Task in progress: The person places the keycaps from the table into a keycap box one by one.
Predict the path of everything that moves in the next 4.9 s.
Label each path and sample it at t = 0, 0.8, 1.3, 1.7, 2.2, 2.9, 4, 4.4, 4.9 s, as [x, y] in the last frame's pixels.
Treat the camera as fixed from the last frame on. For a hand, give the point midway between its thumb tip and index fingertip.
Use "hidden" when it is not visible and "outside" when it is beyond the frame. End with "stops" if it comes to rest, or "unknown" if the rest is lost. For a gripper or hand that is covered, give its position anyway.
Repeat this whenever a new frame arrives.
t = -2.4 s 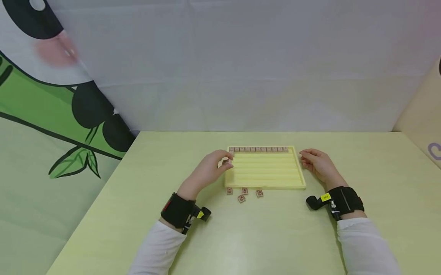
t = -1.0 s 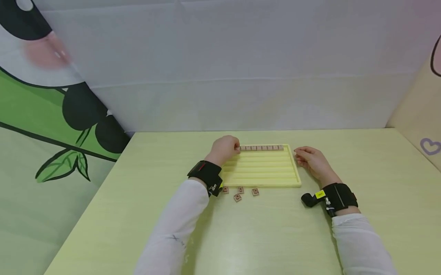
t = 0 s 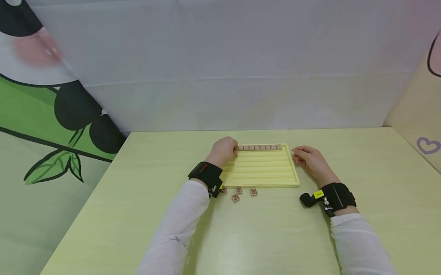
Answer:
small pinkish-brown keycap: [236, 198] [236, 198] [236, 198] [236, 198] [236, 198] [238, 194] [233, 170] [238, 165] [238, 167]
left hand: [230, 152] [218, 150] [219, 158] [225, 168] [230, 192] [232, 197] [234, 173] [236, 165] [237, 170]

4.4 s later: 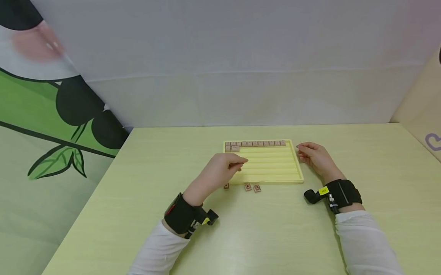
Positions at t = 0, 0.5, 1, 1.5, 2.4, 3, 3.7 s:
small pinkish-brown keycap: [240, 164] [240, 167] [236, 173] [232, 175] [231, 176] [236, 150] hidden
left hand: [239, 164] [239, 170] [236, 177] [231, 177] [228, 178] [234, 150] [239, 149]
right hand: [291, 146] [291, 149] [290, 156] [289, 162] [289, 166] [291, 153] [291, 153]

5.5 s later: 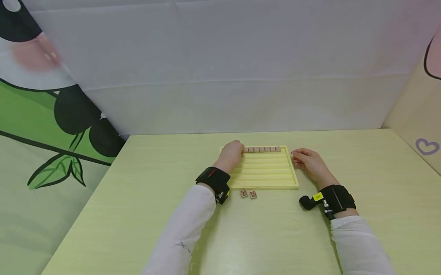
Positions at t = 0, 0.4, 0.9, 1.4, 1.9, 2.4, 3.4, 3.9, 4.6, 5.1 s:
left hand: [235, 155] [232, 154] [225, 147] [234, 155] [233, 157] [232, 157] [213, 158] [226, 167] [212, 174] [217, 189]

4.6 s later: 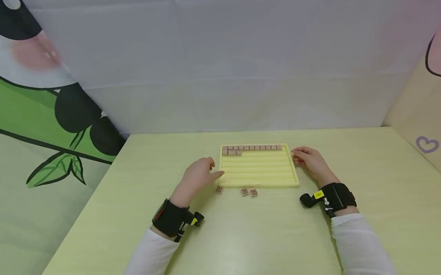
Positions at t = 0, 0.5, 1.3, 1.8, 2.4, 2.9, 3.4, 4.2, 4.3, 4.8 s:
small pinkish-brown keycap: [219, 189] [222, 184] [220, 182] [212, 163] [218, 156] [217, 161] [212, 172] [198, 198] stops
left hand: [213, 170] [219, 185] [217, 186] [212, 163] [216, 156] [217, 163] [212, 165] [208, 170] [206, 170] [204, 188]
right hand: [286, 151] [286, 145] [287, 145] [286, 144] [286, 147] [287, 150] [286, 161] stops

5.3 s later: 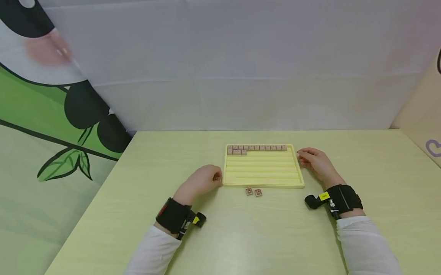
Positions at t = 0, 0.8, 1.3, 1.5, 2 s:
small pinkish-brown keycap: [218, 178] [229, 158] [230, 159] [233, 159] [235, 162]
left hand: [215, 179] [221, 156] [225, 159] [227, 160] [231, 159]

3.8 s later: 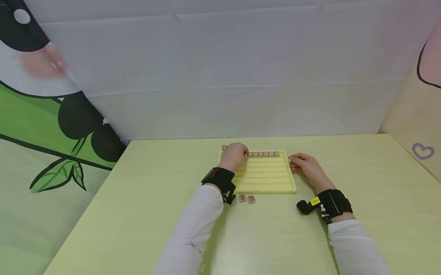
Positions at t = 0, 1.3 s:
left hand: [241, 154] [241, 165]

